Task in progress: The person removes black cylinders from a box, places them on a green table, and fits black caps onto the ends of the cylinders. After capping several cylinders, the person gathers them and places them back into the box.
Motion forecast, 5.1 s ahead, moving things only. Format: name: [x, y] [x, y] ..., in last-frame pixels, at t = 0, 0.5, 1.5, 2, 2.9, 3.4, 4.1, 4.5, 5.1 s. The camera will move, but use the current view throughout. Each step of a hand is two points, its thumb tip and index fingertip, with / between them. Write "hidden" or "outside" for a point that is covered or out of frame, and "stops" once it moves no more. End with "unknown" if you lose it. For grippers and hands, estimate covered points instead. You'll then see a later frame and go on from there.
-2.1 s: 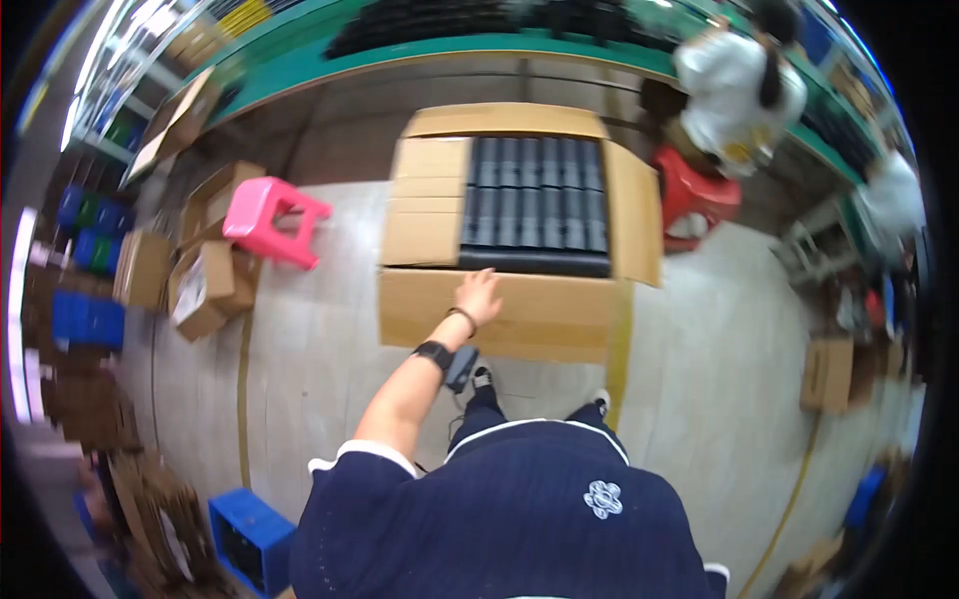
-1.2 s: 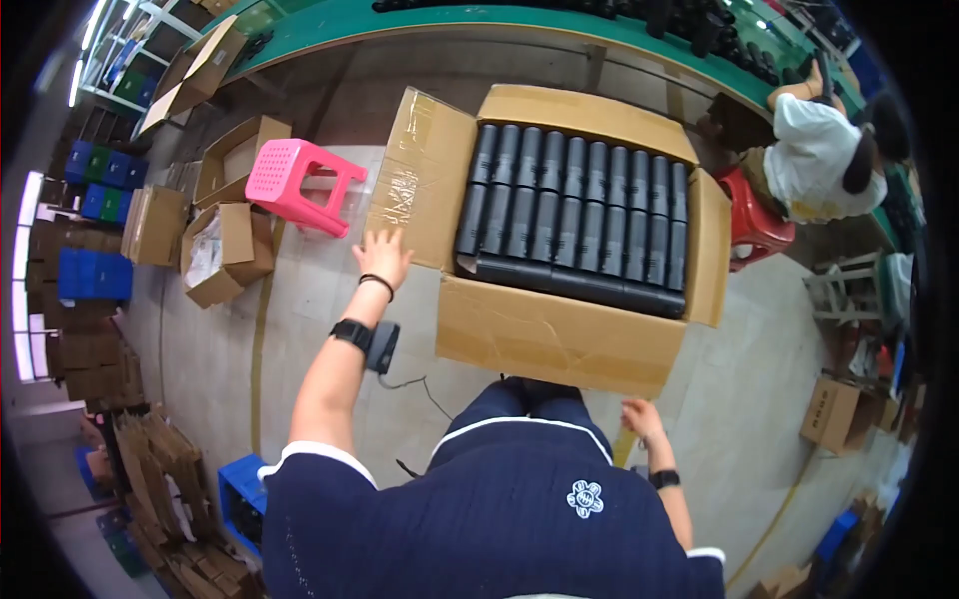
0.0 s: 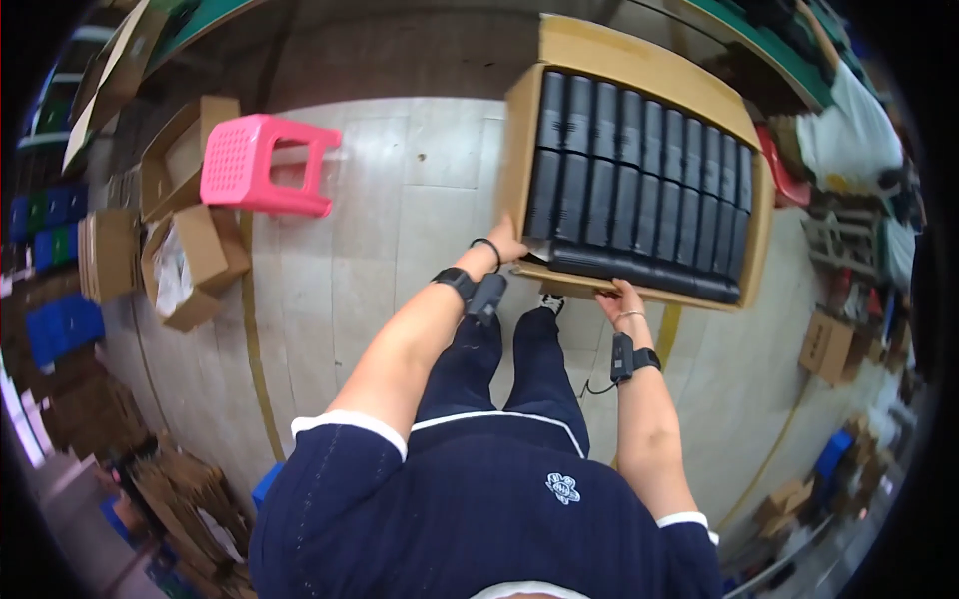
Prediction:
black ribbed cylinder: [710, 288] [710, 288] [710, 288] [707, 285] [685, 198] [685, 225] [670, 256] [682, 222] hidden
black ribbed cylinder: [647, 273] [647, 273] [676, 230] [658, 212] [658, 212] [658, 212] [658, 212] [658, 212] hidden
black ribbed cylinder: [581, 258] [581, 258] [576, 260] [591, 241] [646, 204] [611, 212] [623, 214] [615, 210] hidden
left hand: [527, 248]/[505, 208] [563, 262]/[556, 227] [582, 270]/[590, 256] [604, 249]/[616, 242] [669, 201]/[654, 174] [637, 206]/[604, 173] [650, 232]/[654, 185] [637, 211]/[604, 180] [652, 200]/[610, 176]
right hand: [616, 276]/[611, 281] [655, 297]/[659, 287] [674, 232]/[674, 213] [709, 291]/[707, 273] [685, 196]/[690, 187] [679, 230]/[695, 213] [672, 251]/[679, 243] [680, 219]/[695, 209] [658, 209]/[681, 221]

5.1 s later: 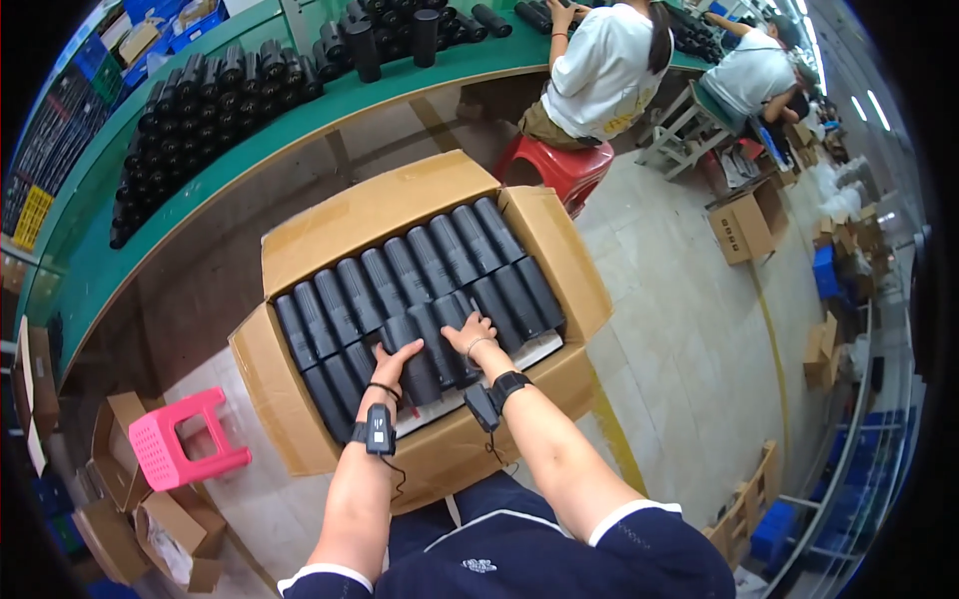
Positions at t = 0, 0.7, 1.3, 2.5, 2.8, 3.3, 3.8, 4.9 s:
bunch of black cylinders: [430, 344] [433, 355] [430, 386] [125, 389] [98, 327] [81, 286] [67, 296] [88, 290]
left hand: [417, 340]/[386, 336] [416, 349]/[392, 334] [407, 386]/[391, 353] [101, 390]/[115, 371] [83, 326]/[96, 316] [68, 287]/[83, 283] [63, 303]/[77, 299] [78, 301]/[70, 306]
right hand: [441, 330]/[479, 313] [460, 338]/[461, 315] [464, 386]/[466, 338] [125, 383]/[146, 343] [88, 319]/[108, 293] [68, 278]/[91, 259] [50, 280]/[68, 270] [97, 266]/[110, 247]

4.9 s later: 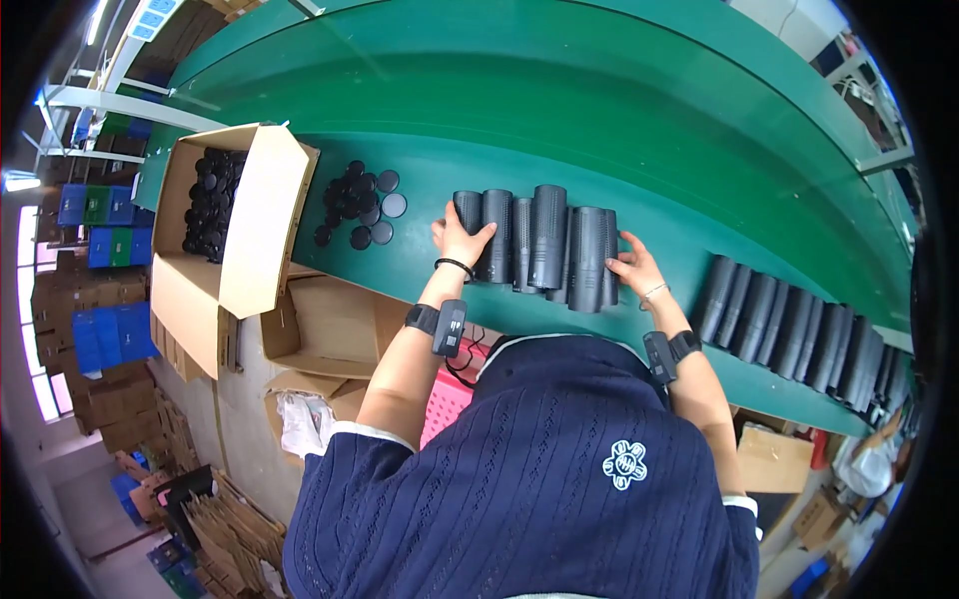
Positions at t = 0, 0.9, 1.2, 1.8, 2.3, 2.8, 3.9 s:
black ribbed cylinder: [608, 255] [646, 266] [677, 280] [680, 275] [669, 271] [684, 228] [662, 144]
black ribbed cylinder: [587, 259] [621, 255] [621, 255] [621, 255] [621, 255] [609, 257] [622, 257]
left hand: [494, 228]/[448, 200] [639, 263]/[635, 217] [659, 304]/[675, 259] [655, 289]/[657, 252] [652, 275]/[652, 251] [627, 211]/[614, 197] [622, 280]/[630, 239]
right hand: [606, 260]/[624, 231] [644, 289]/[661, 246] [692, 283]/[691, 259] [680, 286]/[679, 281] [663, 264]/[657, 257] [656, 274]/[678, 237] [644, 253]/[636, 243]

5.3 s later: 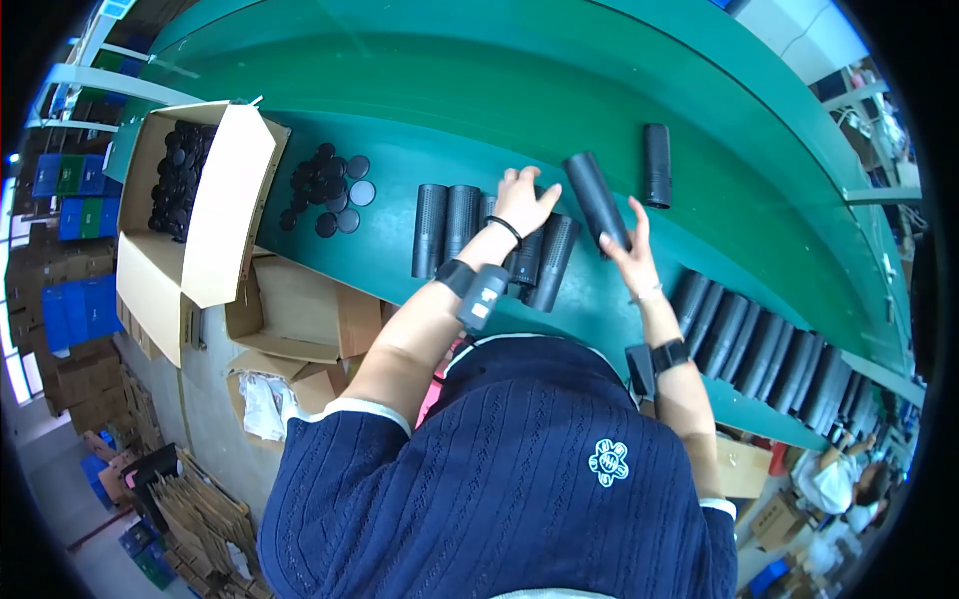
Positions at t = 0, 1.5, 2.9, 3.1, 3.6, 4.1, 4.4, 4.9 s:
black ribbed cylinder: [596, 202] [623, 136] stops
black ribbed cylinder: [529, 240] [548, 275] [565, 103] stops
black ribbed cylinder: [553, 262] [553, 262] [556, 223] [560, 245] [565, 245] [414, 90] [423, 79] [443, 90]
left hand: [559, 191]/[541, 169] [561, 297]/[560, 254] [575, 251]/[559, 206] [572, 266]/[565, 224] [577, 270]/[563, 218] [435, 95]/[400, 74] [447, 93]/[417, 65] [518, 269]/[539, 223]
right hand: [605, 237]/[629, 199] [571, 264]/[566, 255] [564, 136]/[581, 113] [577, 170]/[575, 167] [601, 232]/[586, 216] [554, 277]/[552, 268] [507, 263]/[532, 242] [552, 252]/[551, 231]

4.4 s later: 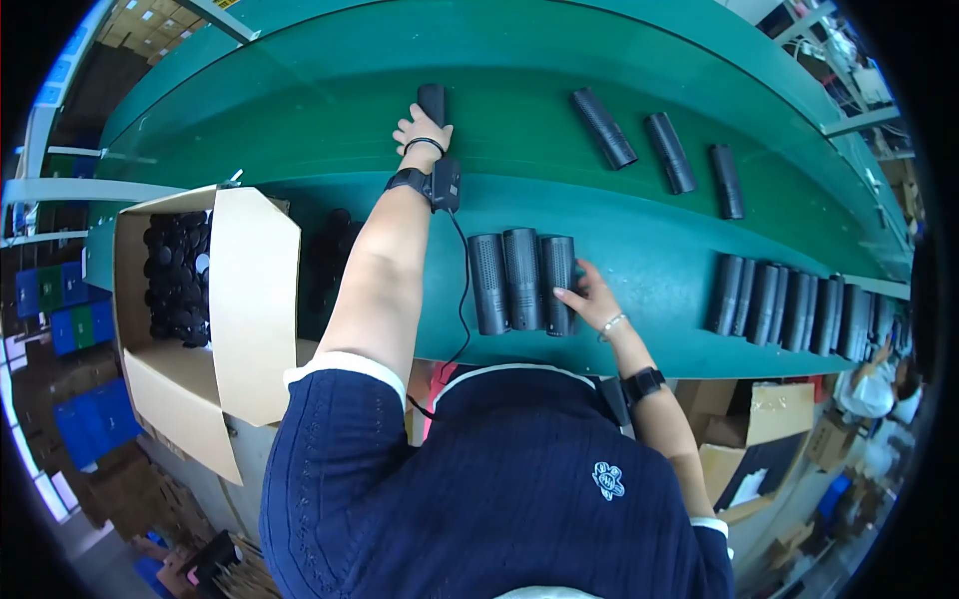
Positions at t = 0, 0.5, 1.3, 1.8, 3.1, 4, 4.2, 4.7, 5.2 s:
black ribbed cylinder: [604, 127] [604, 127] [604, 127] [604, 127] [604, 127] [604, 127] [604, 127] [604, 127] [706, 148]
black ribbed cylinder: [432, 117] [539, 120] stops
black ribbed cylinder: [559, 285] [593, 278] [587, 221] [362, 111] [433, 120] stops
black ribbed cylinder: [523, 279] [523, 279] [523, 279] [523, 279] [606, 295] [601, 269] [465, 179] [365, 106] [422, 149]
black ribbed cylinder: [489, 283] [489, 283] [489, 283] [489, 283] [489, 283] [489, 283] [489, 283] [489, 283] [510, 284]
left hand: [459, 127]/[420, 103] [598, 305]/[605, 255] [585, 223]/[562, 183] [369, 127]/[338, 105] [597, 321]/[601, 265] [589, 270]/[585, 236] [470, 183]/[459, 171] [378, 127]/[357, 105] [527, 281]/[501, 234]
right hand: [566, 294]/[582, 266] [622, 280]/[615, 260] [634, 252]/[627, 227] [599, 288]/[596, 279] [615, 287]/[604, 266] [641, 223]/[620, 215] [621, 251]/[608, 242] [603, 287]/[596, 278] [710, 177]/[729, 156]

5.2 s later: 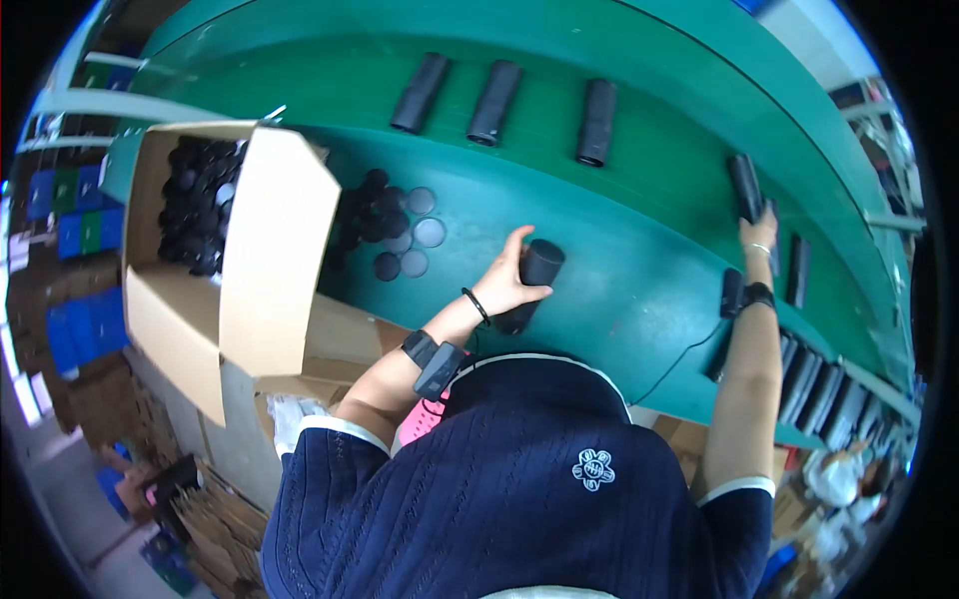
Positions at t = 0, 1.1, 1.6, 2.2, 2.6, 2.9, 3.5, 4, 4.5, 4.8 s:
black ribbed cylinder: [746, 190] [671, 235] stops
black ribbed cylinder: [527, 285] [552, 268] [556, 276] [564, 304] [566, 298] [570, 288] [567, 290] [565, 293] [561, 294] [570, 297]
left hand: [545, 284]/[528, 232] [563, 294]/[550, 237] [571, 298]/[559, 247] [575, 324]/[569, 268] [573, 318]/[569, 263] [578, 308]/[569, 255] [573, 310]/[565, 256] [572, 314]/[568, 259] [571, 315]/[562, 255] [579, 325]/[573, 269]
right hand: [741, 216]/[764, 200] [555, 293]/[568, 238] [555, 296]/[568, 245] [562, 325]/[575, 271] [560, 319]/[575, 264] [563, 309]/[577, 257] [560, 313]/[574, 255] [565, 318]/[574, 261] [577, 312]/[580, 253] [570, 327]/[582, 266]

